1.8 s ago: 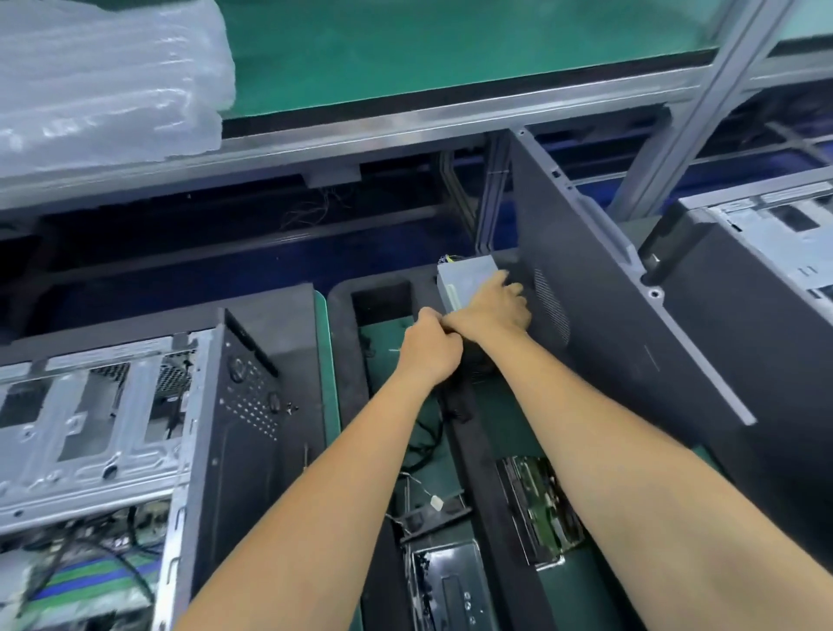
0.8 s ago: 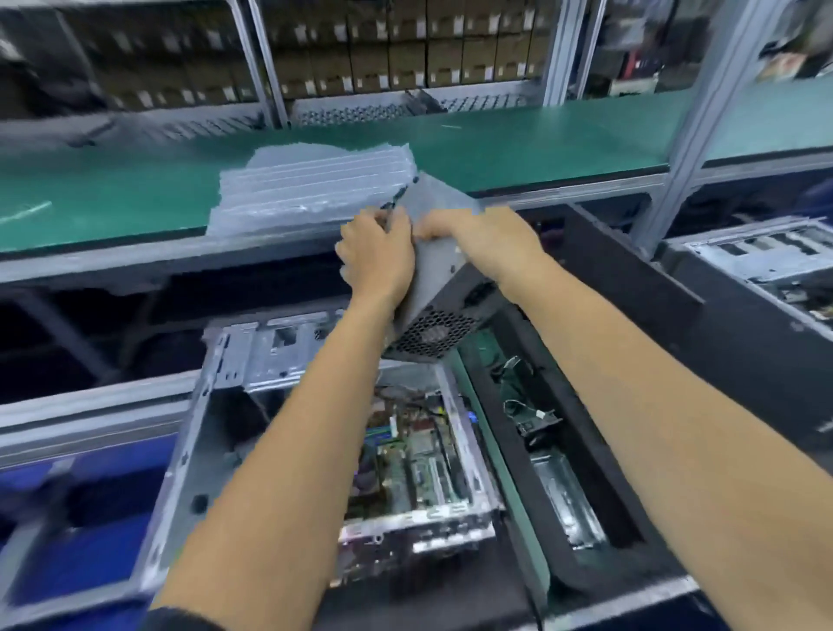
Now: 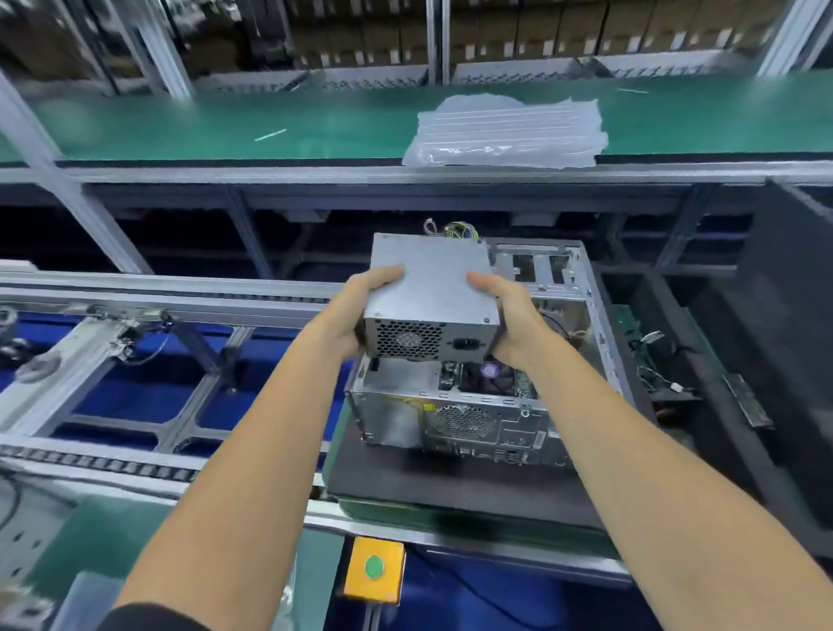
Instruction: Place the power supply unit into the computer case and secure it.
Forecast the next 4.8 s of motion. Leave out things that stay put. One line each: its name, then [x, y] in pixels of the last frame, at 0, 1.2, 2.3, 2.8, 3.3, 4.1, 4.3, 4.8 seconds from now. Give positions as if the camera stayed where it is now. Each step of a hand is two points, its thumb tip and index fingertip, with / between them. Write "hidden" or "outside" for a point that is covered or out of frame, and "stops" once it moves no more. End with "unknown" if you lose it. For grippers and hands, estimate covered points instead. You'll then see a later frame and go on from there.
grey power supply unit: [432, 294] [409, 363] [414, 361] [420, 361] [416, 364] [403, 351] [406, 361] [402, 373]
left hand: [410, 275]/[415, 290] [416, 317]/[410, 307] [442, 321]/[436, 323] [437, 309]/[435, 316] [440, 314]/[437, 318] [434, 301]/[438, 301] [429, 298]/[423, 310] [432, 323]/[431, 322]
right hand: [460, 280]/[451, 290] [417, 311]/[427, 331] [449, 318]/[455, 322] [443, 289]/[436, 313] [440, 278]/[430, 314] [442, 296]/[430, 321] [438, 288]/[426, 319] [432, 303]/[435, 333]

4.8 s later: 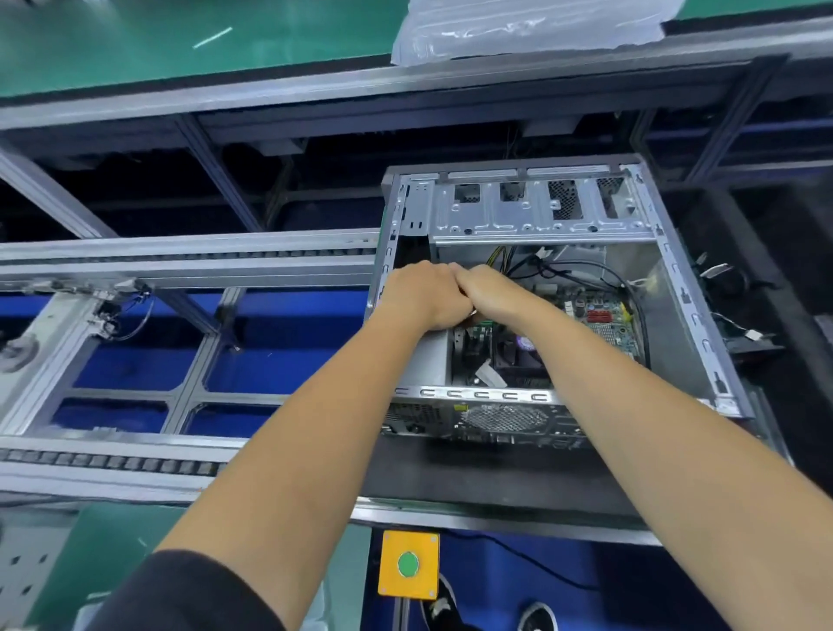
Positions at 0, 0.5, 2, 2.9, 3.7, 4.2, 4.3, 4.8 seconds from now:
grey power supply unit: [422, 359] [425, 355] [411, 339] stops
left hand: [453, 288]/[450, 285] [454, 274]/[448, 283] [756, 344]/[743, 322] [771, 306]/[767, 316] [753, 317]/[757, 327] [758, 327]/[752, 338] [760, 326]/[752, 338] [762, 323]/[762, 335]
right hand: [451, 260]/[459, 301] [451, 251]/[449, 289] [823, 323]/[810, 322] [730, 401]/[710, 392] [737, 408]/[736, 401] [730, 419]/[716, 408] [735, 418]/[721, 409] [778, 380]/[773, 368]

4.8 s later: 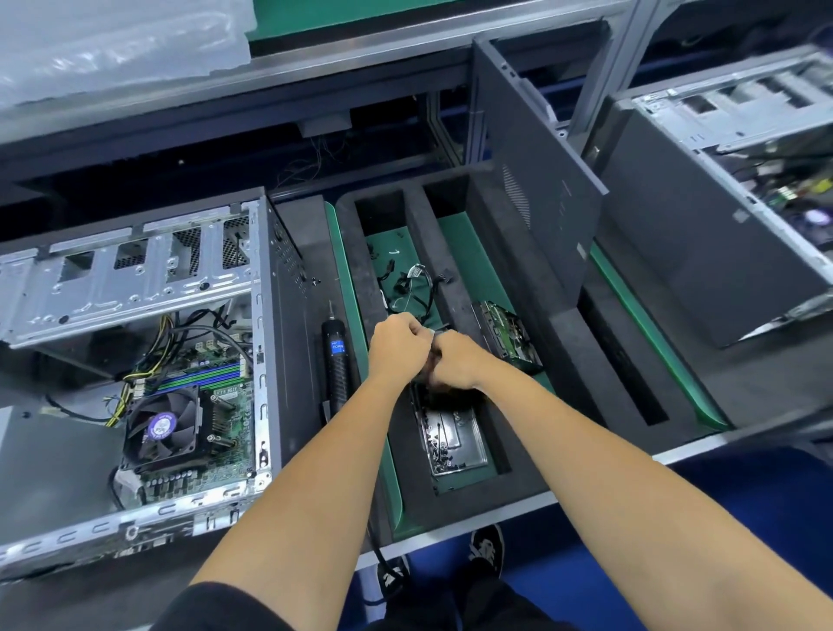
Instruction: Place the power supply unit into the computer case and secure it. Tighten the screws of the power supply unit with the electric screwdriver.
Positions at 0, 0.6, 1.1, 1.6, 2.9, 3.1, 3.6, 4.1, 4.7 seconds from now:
black electric screwdriver: [337, 366] [339, 382] [341, 395] [348, 367] outside outside outside outside outside
left hand: [418, 329]/[421, 340] [406, 280]/[405, 275] [310, 248]/[304, 242] [278, 261]/[277, 255] outside outside outside outside outside
right hand: [439, 379]/[431, 370] [401, 283]/[435, 270] [314, 360]/[356, 339] [311, 316]/[335, 315] outside outside outside outside outside

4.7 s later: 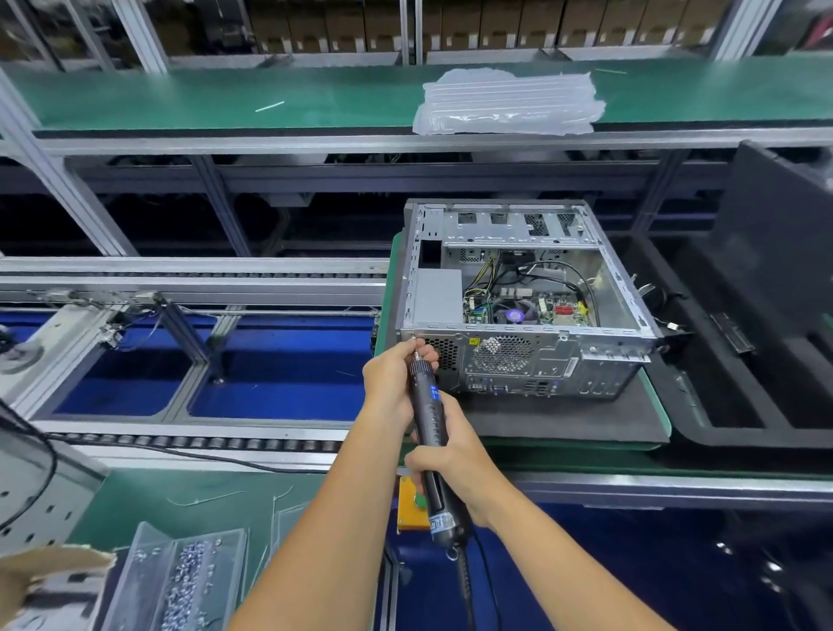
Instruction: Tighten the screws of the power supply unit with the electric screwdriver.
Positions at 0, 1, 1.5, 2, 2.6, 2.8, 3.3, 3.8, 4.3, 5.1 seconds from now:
black electric screwdriver: [435, 450] [416, 439] [419, 440] [423, 435] [420, 440] [431, 437] [420, 448] [394, 449] [410, 456] [407, 438]
left hand: [421, 342]/[427, 343] [434, 281]/[435, 263] [430, 281]/[434, 266] [423, 282]/[433, 267] [425, 282]/[435, 266] [425, 282]/[434, 266] [441, 308]/[439, 301] [411, 335]/[403, 332] [422, 469]/[435, 437] [415, 356]/[420, 374]
right hand: [406, 467]/[406, 397] [387, 436]/[395, 393] [387, 439]/[398, 396] [392, 429]/[400, 398] [410, 412]/[402, 415] [404, 408]/[407, 406] [402, 403]/[394, 426] [386, 404]/[382, 415] [389, 405]/[390, 420] [413, 384]/[387, 401]

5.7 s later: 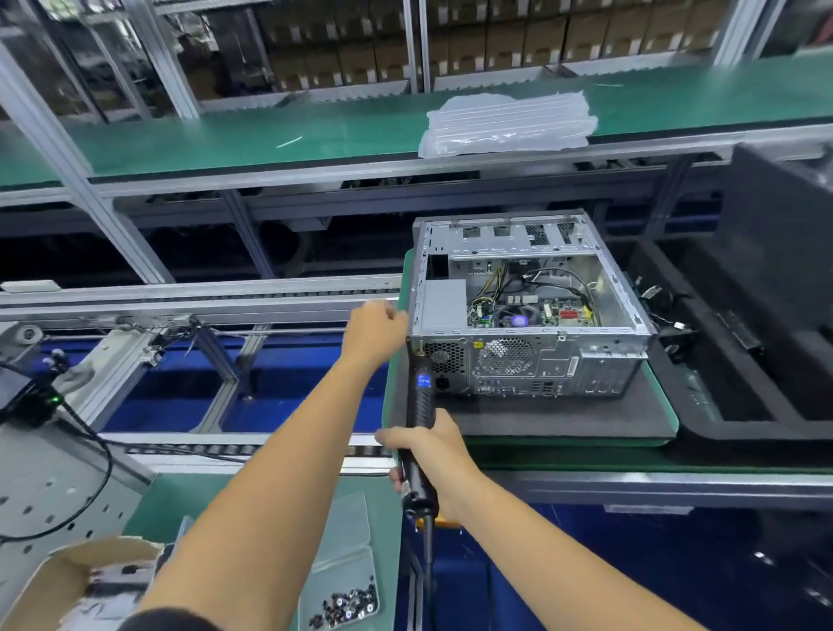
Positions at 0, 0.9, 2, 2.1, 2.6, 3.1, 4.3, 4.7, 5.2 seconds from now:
black electric screwdriver: [420, 432] [419, 436] [428, 438] [422, 439] [433, 437] [513, 356] [751, 350] [769, 354] [765, 356]
left hand: [401, 314]/[396, 331] [464, 282]/[443, 280] [446, 274]/[443, 282] [445, 273]/[441, 282] [449, 276]/[447, 284] [481, 232]/[491, 248] [685, 357]/[681, 359] [691, 373]/[693, 377] [703, 382]/[700, 388]
right hand: [378, 444]/[404, 426] [385, 436]/[403, 420] [398, 444]/[416, 428] [393, 443]/[411, 428] [391, 439]/[419, 429] [471, 342]/[492, 347] [732, 355]/[734, 349] [749, 359]/[751, 352] [745, 359]/[747, 355]

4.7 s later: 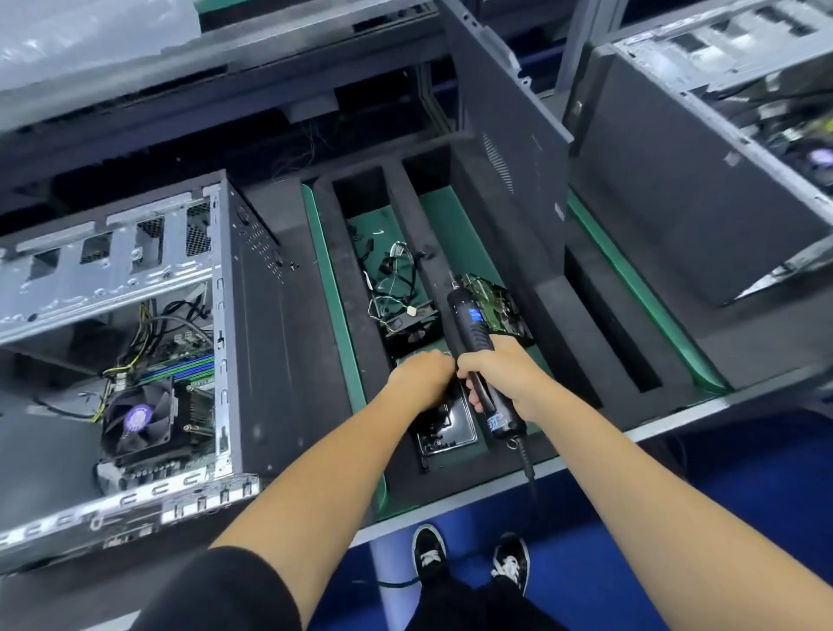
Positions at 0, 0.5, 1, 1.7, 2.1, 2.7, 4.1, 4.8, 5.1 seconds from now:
black electric screwdriver: [484, 360] [482, 363] [470, 363] [467, 375] [452, 396] [136, 585] outside outside outside
small silver screw: hidden hidden hidden [394, 235] [371, 251] [40, 390] hidden hidden hidden
left hand: [433, 372]/[442, 369] [447, 381]/[450, 383] [426, 327]/[436, 333] [395, 237]/[399, 238] [373, 239]/[372, 244] [56, 374]/[34, 385] outside outside outside
right hand: [462, 374]/[466, 361] [459, 374]/[463, 364] [446, 375]/[453, 362] [434, 397]/[444, 373] [415, 425]/[427, 396] outside/[117, 508] outside outside outside

